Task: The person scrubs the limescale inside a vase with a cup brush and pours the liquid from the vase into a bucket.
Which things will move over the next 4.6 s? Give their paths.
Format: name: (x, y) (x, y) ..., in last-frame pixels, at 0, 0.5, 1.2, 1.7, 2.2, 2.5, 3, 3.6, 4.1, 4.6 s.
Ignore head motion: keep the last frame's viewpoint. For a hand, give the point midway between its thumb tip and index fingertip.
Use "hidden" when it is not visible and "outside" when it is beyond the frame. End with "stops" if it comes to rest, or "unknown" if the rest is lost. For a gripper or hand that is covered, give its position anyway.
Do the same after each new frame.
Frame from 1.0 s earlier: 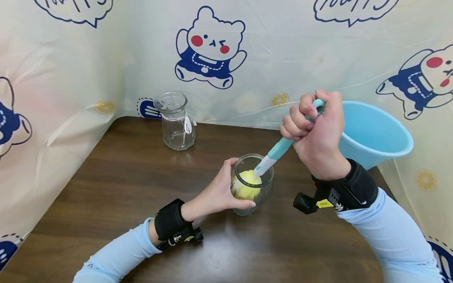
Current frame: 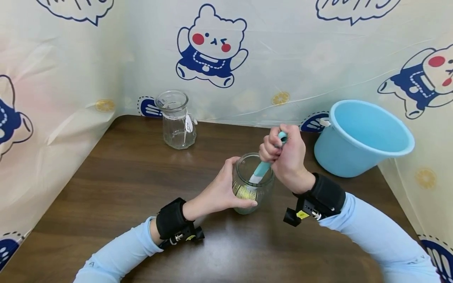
teal cup brush with yellow sponge head: (260, 172) (269, 163) (288, 147) (288, 148) (271, 163) (260, 174) (276, 162) (289, 152) (286, 157) (278, 165)
right hand: (274, 138) (298, 123) (339, 100) (336, 106) (298, 126) (277, 140) (316, 122) (347, 114) (349, 130) (330, 155)

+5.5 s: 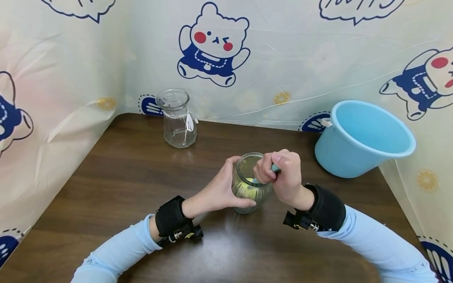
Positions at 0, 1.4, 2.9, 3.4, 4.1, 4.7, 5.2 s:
teal cup brush with yellow sponge head: (259, 180) (263, 171) (260, 150) (255, 147) (254, 156) (252, 166) (264, 151)
right hand: (268, 166) (271, 153) (245, 103) (231, 96) (235, 109) (239, 127) (255, 96)

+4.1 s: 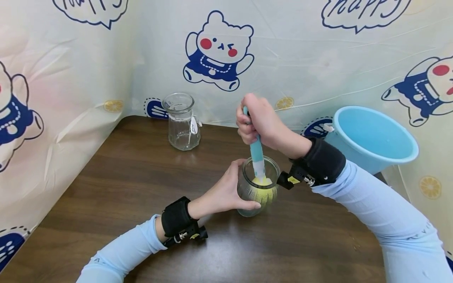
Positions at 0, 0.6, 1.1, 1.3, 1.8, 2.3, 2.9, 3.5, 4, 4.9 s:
teal cup brush with yellow sponge head: (258, 158) (255, 168) (267, 153) (268, 144) (271, 137) (271, 145) (268, 165) (271, 163) (283, 151) (270, 172)
right hand: (239, 112) (243, 130) (259, 101) (258, 85) (267, 76) (272, 89) (273, 123) (282, 119) (308, 99) (285, 134)

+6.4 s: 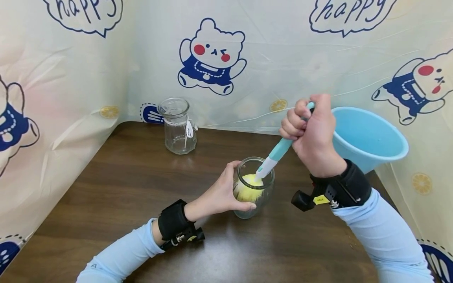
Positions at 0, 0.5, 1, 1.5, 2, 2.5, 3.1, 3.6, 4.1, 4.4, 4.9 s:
teal cup brush with yellow sponge head: (274, 157) (263, 173) (266, 170) (280, 155) (289, 150) (279, 161) (261, 176) (272, 168) (291, 151) (295, 148) (299, 148)
right hand: (302, 111) (278, 135) (285, 132) (318, 109) (332, 106) (311, 121) (277, 141) (303, 129) (340, 108) (349, 104) (354, 103)

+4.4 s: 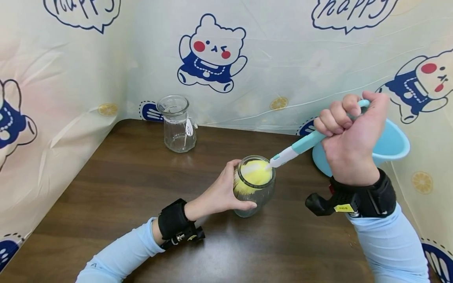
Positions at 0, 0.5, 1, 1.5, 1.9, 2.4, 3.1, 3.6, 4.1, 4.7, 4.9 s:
teal cup brush with yellow sponge head: (297, 148) (301, 147) (299, 149) (294, 153) (280, 160) (261, 174) (280, 162) (289, 158) (281, 162) (269, 173) (266, 175)
right hand: (353, 103) (358, 102) (356, 110) (345, 115) (318, 124) (282, 141) (325, 129) (353, 128) (335, 148) (294, 176) (286, 179)

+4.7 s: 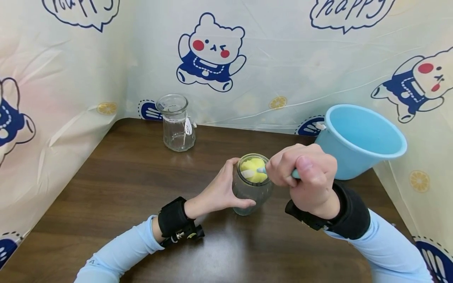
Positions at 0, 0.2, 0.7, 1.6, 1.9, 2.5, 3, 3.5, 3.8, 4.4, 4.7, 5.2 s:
teal cup brush with yellow sponge head: (268, 171) (264, 173) (259, 175) (259, 173) (264, 154) (263, 139) (266, 134) (271, 136) (272, 139) (270, 146) (272, 148) (267, 157)
right hand: (292, 174) (284, 176) (269, 170) (256, 143) (261, 109) (263, 80) (270, 69) (284, 79) (288, 85) (290, 95) (292, 103) (283, 115)

